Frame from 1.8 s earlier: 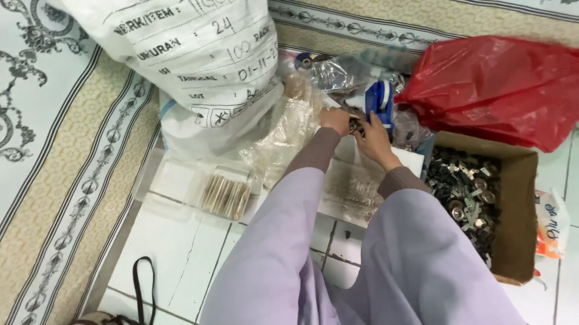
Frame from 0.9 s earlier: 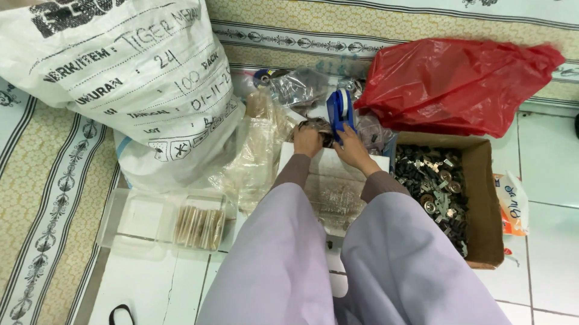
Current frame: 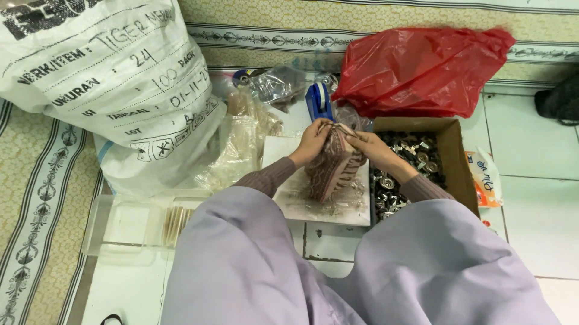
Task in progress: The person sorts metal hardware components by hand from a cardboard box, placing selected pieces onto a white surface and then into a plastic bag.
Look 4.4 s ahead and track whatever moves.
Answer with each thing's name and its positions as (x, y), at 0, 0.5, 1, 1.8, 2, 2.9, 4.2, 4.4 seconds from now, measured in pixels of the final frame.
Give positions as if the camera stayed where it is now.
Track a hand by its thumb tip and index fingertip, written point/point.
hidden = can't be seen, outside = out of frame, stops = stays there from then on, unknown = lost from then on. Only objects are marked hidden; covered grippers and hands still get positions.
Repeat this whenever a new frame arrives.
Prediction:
brown patterned cloth: (335, 162) (345, 151) (352, 157) (340, 159) (349, 157) (341, 154) (329, 154) (333, 153)
left hand: (329, 125)/(333, 122) (331, 122)/(330, 128) (344, 140)/(342, 126) (336, 128)/(337, 139) (337, 132)/(339, 134) (331, 126)/(326, 122) (320, 118)/(317, 134) (314, 118)/(309, 118)
right hand: (343, 138)/(338, 137) (352, 129)/(352, 143) (352, 131)/(346, 132) (345, 135)/(336, 135) (350, 128)/(347, 132) (342, 125)/(348, 137) (339, 141)/(337, 141) (333, 133)/(340, 145)

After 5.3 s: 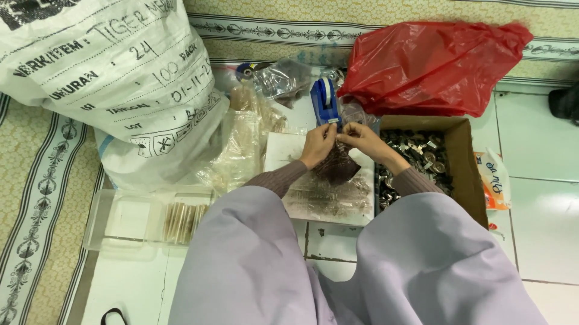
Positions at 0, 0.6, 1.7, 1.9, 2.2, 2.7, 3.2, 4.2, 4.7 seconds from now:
brown patterned cloth: (337, 162) (341, 160) (326, 150) (321, 145) (322, 144) (329, 149) (323, 152) (327, 147) (330, 136)
left hand: (334, 124)/(334, 138) (337, 126)/(334, 148) (330, 121)/(334, 127) (318, 120)/(327, 120) (324, 121)/(333, 120) (320, 119)/(328, 118) (317, 119)/(331, 122) (324, 113)/(331, 124) (332, 121)/(339, 118)
right hand: (336, 136)/(342, 139) (342, 137)/(336, 144) (383, 93)/(363, 95) (409, 89)/(361, 95) (400, 94)/(347, 99) (369, 107)/(320, 114) (372, 104)/(324, 114) (362, 110)/(319, 124) (376, 108)/(329, 120)

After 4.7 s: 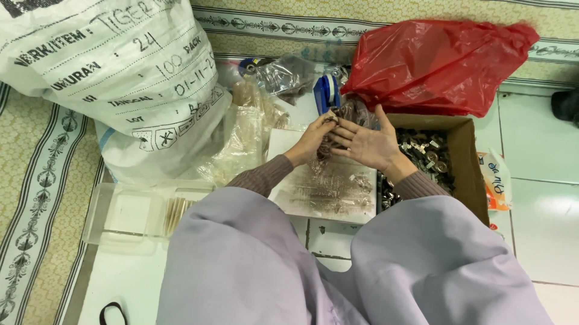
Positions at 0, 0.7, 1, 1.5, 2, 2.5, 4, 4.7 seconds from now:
brown patterned cloth: (333, 134) (326, 141) (326, 140) (337, 154) (336, 156) (350, 142) (355, 133) (346, 148)
left hand: (335, 119)/(342, 115) (323, 118)/(332, 126) (313, 121)/(325, 128) (343, 132)/(344, 136) (337, 131)/(335, 145) (325, 127)/(317, 127) (287, 99)/(333, 112) (317, 118)/(345, 131)
right hand: (380, 106)/(332, 118) (366, 108)/(322, 124) (355, 113)/(339, 118) (348, 124)/(343, 127) (344, 128)/(344, 142) (374, 125)/(369, 133) (381, 117)/(371, 115) (339, 130)/(336, 128)

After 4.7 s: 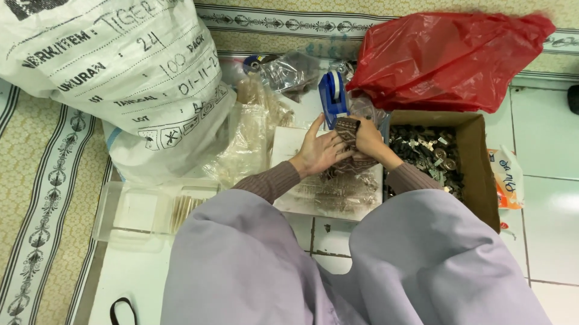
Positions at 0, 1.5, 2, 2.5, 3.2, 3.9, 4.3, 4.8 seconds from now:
brown patterned cloth: (352, 144) (333, 154) (326, 148) (305, 116) stops
left hand: (322, 114)/(351, 128) (307, 146)/(299, 126) (323, 145)/(317, 138) (306, 120)/(296, 107) (404, 158)/(403, 140) (397, 207)/(406, 188) (393, 194)/(399, 185) (425, 187)/(416, 183)
right hand: (345, 126)/(342, 124) (341, 153)/(351, 135) (330, 141)/(329, 135) (314, 124)/(314, 104) (409, 149)/(408, 139) (441, 218)/(443, 201) (438, 221)/(435, 198) (421, 211)/(426, 198)

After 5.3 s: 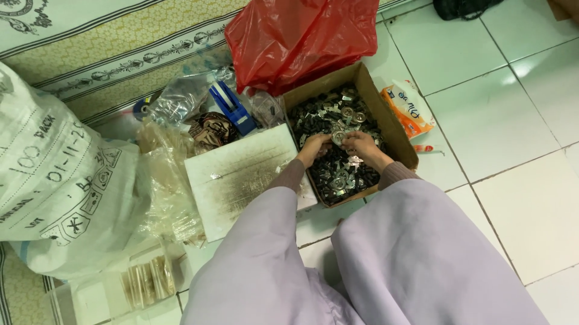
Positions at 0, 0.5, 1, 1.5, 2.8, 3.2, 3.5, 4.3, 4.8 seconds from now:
round silver metal piece: (339, 137) (339, 139) (334, 135) (291, 135) hidden (271, 154) stops
left hand: (333, 133)/(330, 136) (336, 131)/(333, 135) (333, 134)/(330, 133) (290, 136)/(291, 135) (272, 148)/(271, 138) (336, 158)/(333, 137) (345, 182)/(342, 156) (341, 163)/(337, 148) (339, 146)/(336, 141)
right hand: (343, 140)/(346, 136) (345, 140)/(346, 136) (335, 134)/(338, 129) (300, 135)/(295, 132) (292, 142)/(289, 130) (346, 158)/(351, 132) (347, 170)/(349, 142) (341, 157)/(339, 152) (338, 143)/(347, 142)

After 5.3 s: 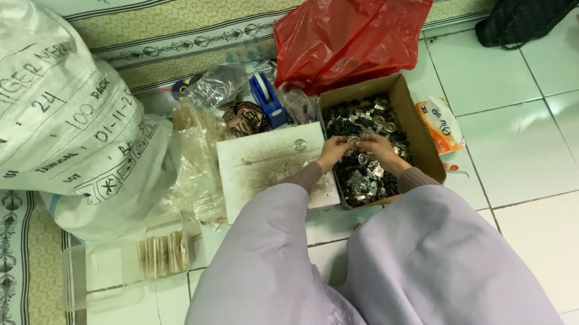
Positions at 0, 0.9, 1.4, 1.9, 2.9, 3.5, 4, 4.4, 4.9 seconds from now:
round silver metal piece: (353, 141) (346, 139) (337, 137) (290, 140) (292, 138) (291, 142) stops
left hand: (355, 142)/(349, 139) (341, 138)/(341, 138) (337, 135)/(332, 132) (286, 140)/(284, 136) (291, 157)/(288, 140) (293, 155)/(290, 139) (357, 160)/(362, 143) (343, 166)/(345, 159) (346, 166)/(344, 166)
right hand: (355, 142)/(360, 139) (353, 147)/(361, 134) (337, 138)/(341, 135) (295, 139)/(293, 137) (289, 161)/(290, 144) (301, 150)/(299, 136) (354, 167)/(356, 145) (355, 175)/(351, 161) (353, 169)/(351, 162)

